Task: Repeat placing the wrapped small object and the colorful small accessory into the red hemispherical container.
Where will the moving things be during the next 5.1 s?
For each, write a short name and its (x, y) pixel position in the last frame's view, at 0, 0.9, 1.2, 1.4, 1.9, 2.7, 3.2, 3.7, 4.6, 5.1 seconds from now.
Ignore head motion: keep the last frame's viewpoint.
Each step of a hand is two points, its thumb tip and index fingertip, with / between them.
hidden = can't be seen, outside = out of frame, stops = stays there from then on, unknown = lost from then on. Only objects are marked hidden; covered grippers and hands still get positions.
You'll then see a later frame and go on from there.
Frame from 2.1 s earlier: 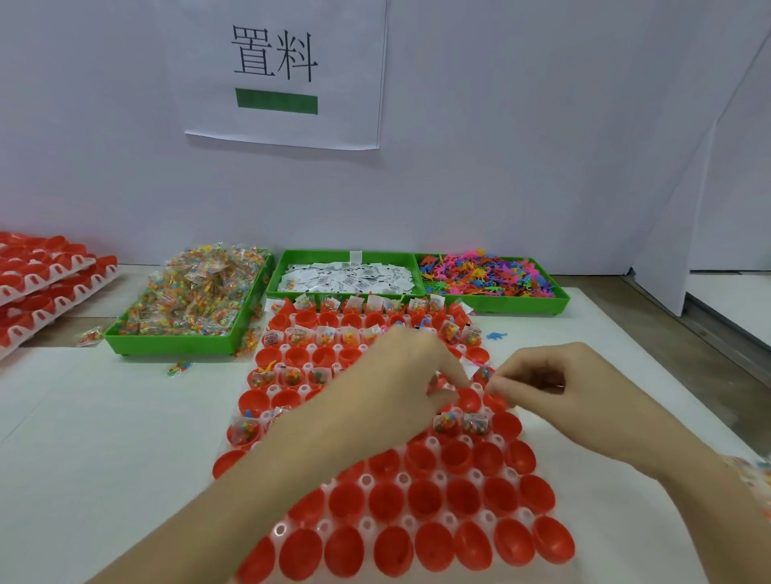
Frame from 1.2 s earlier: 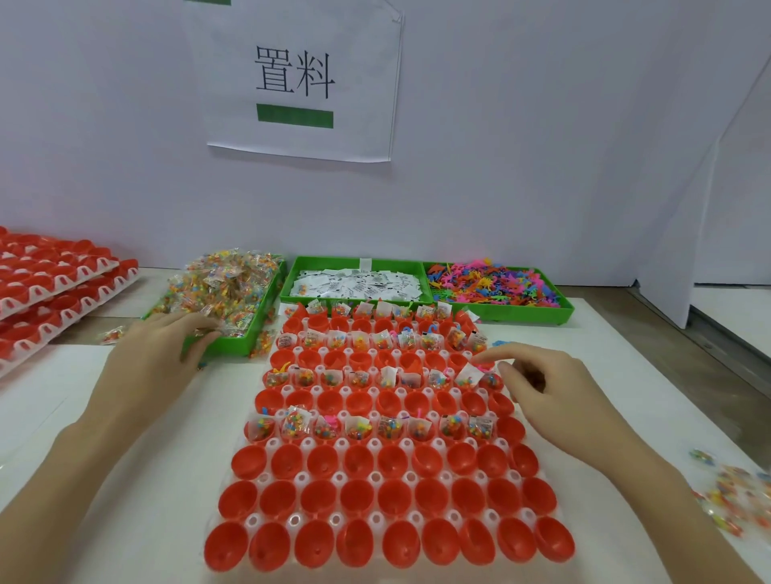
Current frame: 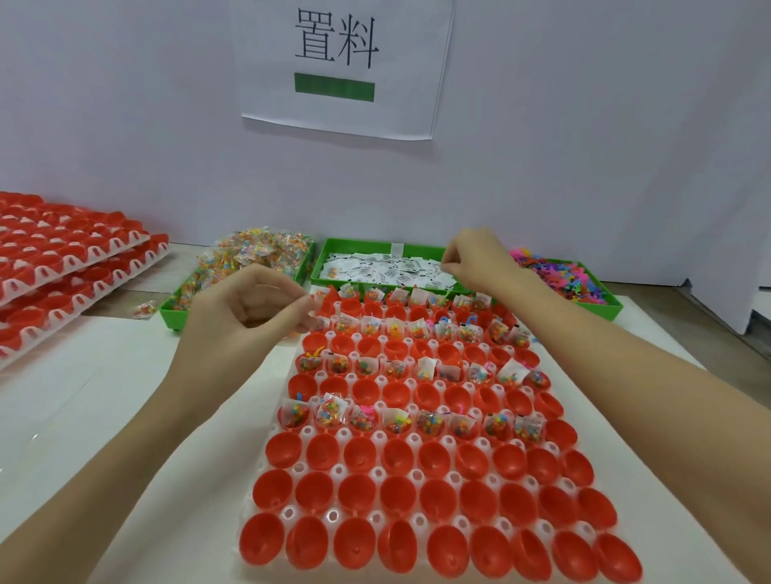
clear packet of colorful bits: (312, 313) (314, 326) (316, 330) (322, 336) (362, 346) (394, 376) (378, 358) (366, 348) (429, 391) (484, 402)
small white paper slip: hidden hidden (444, 265) (454, 266) (441, 285) (396, 373) (380, 354) (366, 344) (429, 388) (482, 399)
small pink plastic toy: hidden hidden hidden hidden hidden hidden hidden hidden (430, 365) (489, 377)
left hand: (312, 306)/(302, 299) (314, 315)/(307, 309) (316, 318)/(308, 311) (321, 324)/(313, 317) (353, 333)/(355, 330) (394, 370)/(389, 364) (377, 351)/(369, 349) (361, 343)/(354, 338) (425, 391)/(418, 376) (481, 395)/(470, 386)
right hand: (446, 264)/(446, 268) (437, 281)/(444, 282) (439, 268)/(450, 269) (447, 264)/(463, 268) (450, 287)/(448, 283) (423, 364)/(410, 365) (505, 262)/(499, 263) (484, 275)/(494, 279) (430, 384)/(433, 381) (504, 382)/(495, 380)

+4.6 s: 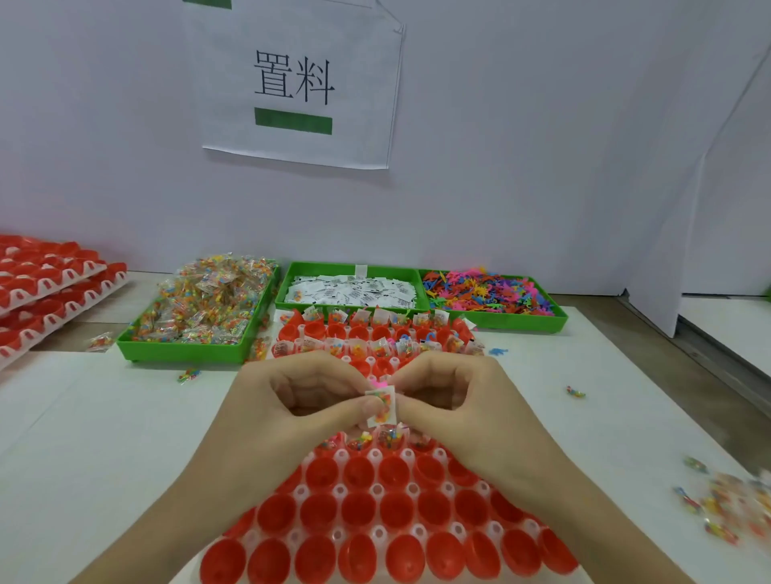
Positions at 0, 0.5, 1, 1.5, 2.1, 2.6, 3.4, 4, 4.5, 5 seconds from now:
clear packet of colorful bits: (381, 408) (429, 414) (517, 425) hidden hidden hidden (510, 438) stops
small white paper slip: (382, 405) (430, 412) (517, 428) hidden hidden hidden hidden hidden hidden hidden
small pink plastic toy: (379, 384) (430, 391) (526, 408) (520, 433) hidden hidden hidden (510, 433) stops
clear packet of colorful bits: hidden hidden hidden hidden hidden hidden hidden (213, 331) (306, 354) (305, 356)
left hand: (377, 409)/(371, 394) (429, 409)/(419, 401) (528, 416)/(517, 409) (510, 427)/(511, 426) (514, 414)/(508, 398) (513, 408)/(509, 400) (195, 354)/(208, 344) (205, 337)/(208, 325) (290, 356)/(307, 345) (297, 358)/(305, 343)
right hand: (384, 402)/(387, 398) (449, 395)/(441, 393) (528, 428)/(520, 412) (516, 441)/(516, 436) (520, 438)/(513, 441) (517, 422)/(515, 430) (500, 363)/(493, 391) (490, 350)/(476, 367) (407, 281)/(402, 282) (413, 300)/(415, 303)

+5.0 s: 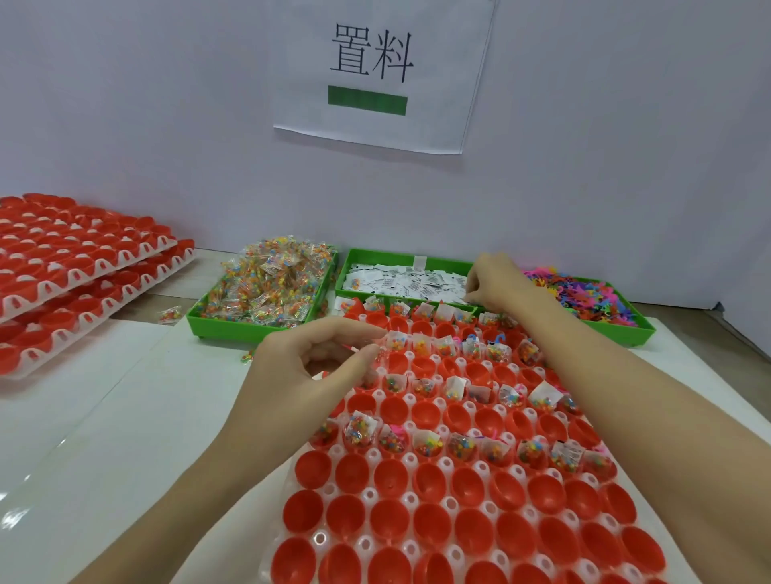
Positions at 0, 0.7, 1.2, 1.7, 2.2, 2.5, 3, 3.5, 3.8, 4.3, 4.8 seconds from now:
clear packet of colorful bits: (379, 350) (412, 383) (442, 401) (444, 415) (441, 405) (428, 387) (415, 383) (408, 377) (409, 378) (413, 378) (436, 399)
small white paper slip: hidden (493, 324) (451, 380) (440, 403) (439, 397) (421, 382) (409, 376) (402, 368) (404, 370) (407, 365) (430, 386)
small red plastic toy: hidden hidden hidden hidden hidden hidden hidden hidden (551, 295) (523, 305) (434, 391)
left hand: (371, 351)/(381, 337) (403, 383)/(393, 374) (434, 404)/(435, 386) (434, 414)/(439, 389) (436, 413)/(436, 397) (415, 393)/(415, 382) (407, 387)/(404, 377) (398, 379)/(395, 369) (402, 379)/(397, 367) (405, 380)/(397, 370) (421, 394)/(419, 375)
right hand: (477, 298)/(479, 301) (494, 332)/(495, 324) (456, 394)/(457, 403) (458, 402)/(444, 416) (459, 404)/(443, 410) (527, 323)/(509, 324) (540, 308)/(531, 304) (555, 292)/(550, 294) (556, 299)/(553, 297) (532, 311)/(527, 309) (432, 403)/(426, 402)

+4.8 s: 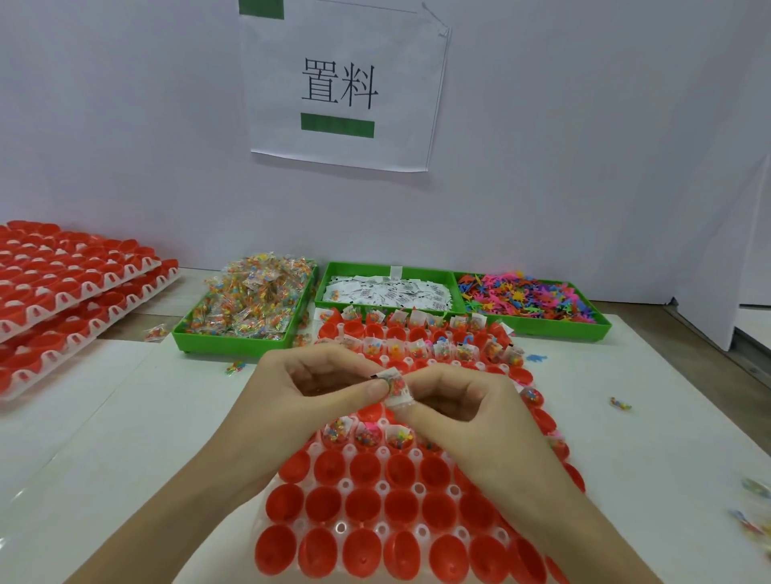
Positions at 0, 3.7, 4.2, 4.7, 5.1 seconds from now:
clear packet of colorful bits: (396, 393) hidden (283, 505) stops
small white paper slip: (392, 382) hidden (285, 499) stops
small red plastic toy: (395, 385) hidden (276, 492) stops

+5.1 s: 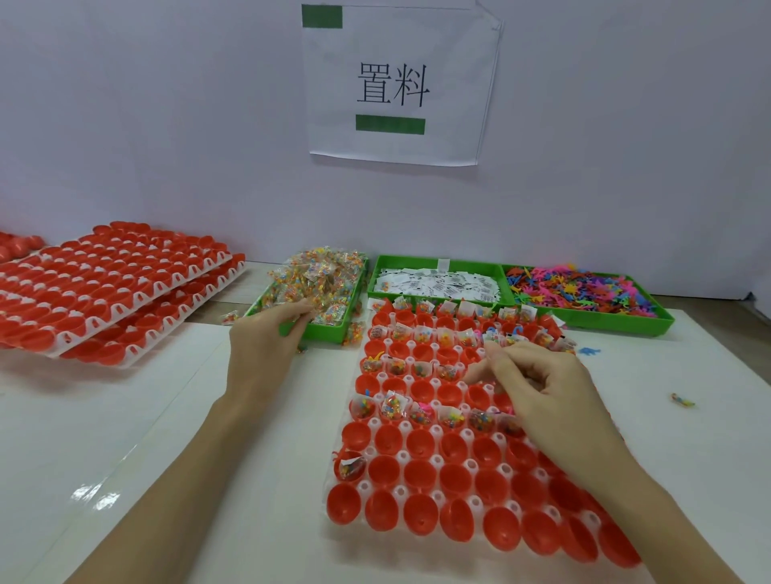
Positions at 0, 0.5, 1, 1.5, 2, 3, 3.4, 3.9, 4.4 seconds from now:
clear packet of colorful bits: (313, 307) (296, 300) (330, 313) (348, 326) (384, 322) (440, 358) (429, 356) (429, 361) (409, 348)
small white paper slip: hidden hidden hidden (461, 287) (469, 289) (439, 358) (431, 359) (426, 358) (407, 345)
left hand: (305, 320)/(308, 308) (294, 311)/(299, 309) (324, 316)/(325, 315) (337, 320)/(335, 320) (378, 326)/(374, 321) (435, 357)/(435, 337) (432, 361)/(430, 351) (432, 372)/(431, 358) (413, 360)/(409, 343)
right hand: (488, 343)/(468, 376) (477, 323)/(466, 347) (461, 294)/(458, 291) (464, 290)/(464, 290) (479, 288)/(477, 287) (448, 361)/(448, 359) (499, 315)/(488, 318) (556, 286)/(549, 275) (553, 274)/(558, 274)

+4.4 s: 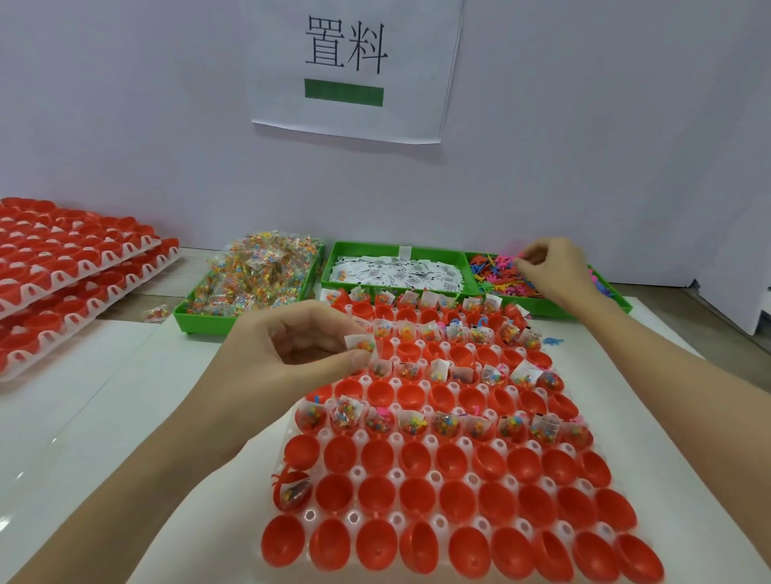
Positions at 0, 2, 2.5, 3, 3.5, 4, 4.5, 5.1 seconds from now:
clear packet of colorful bits: (363, 348) (330, 497) stops
small white paper slip: (360, 344) hidden hidden (332, 487) stops
small pink plastic toy: (512, 261) hidden (344, 475) (352, 477) stops
clear packet of colorful bits: hidden hidden hidden hidden hidden (242, 299) (306, 323) (301, 325)
right hand: (517, 262)/(522, 262) (341, 497)/(336, 497) (341, 489)/(337, 477) (443, 347)/(423, 360) (457, 342)/(435, 358) (485, 332)/(459, 349) (464, 267)/(449, 273) (452, 288)/(450, 288)

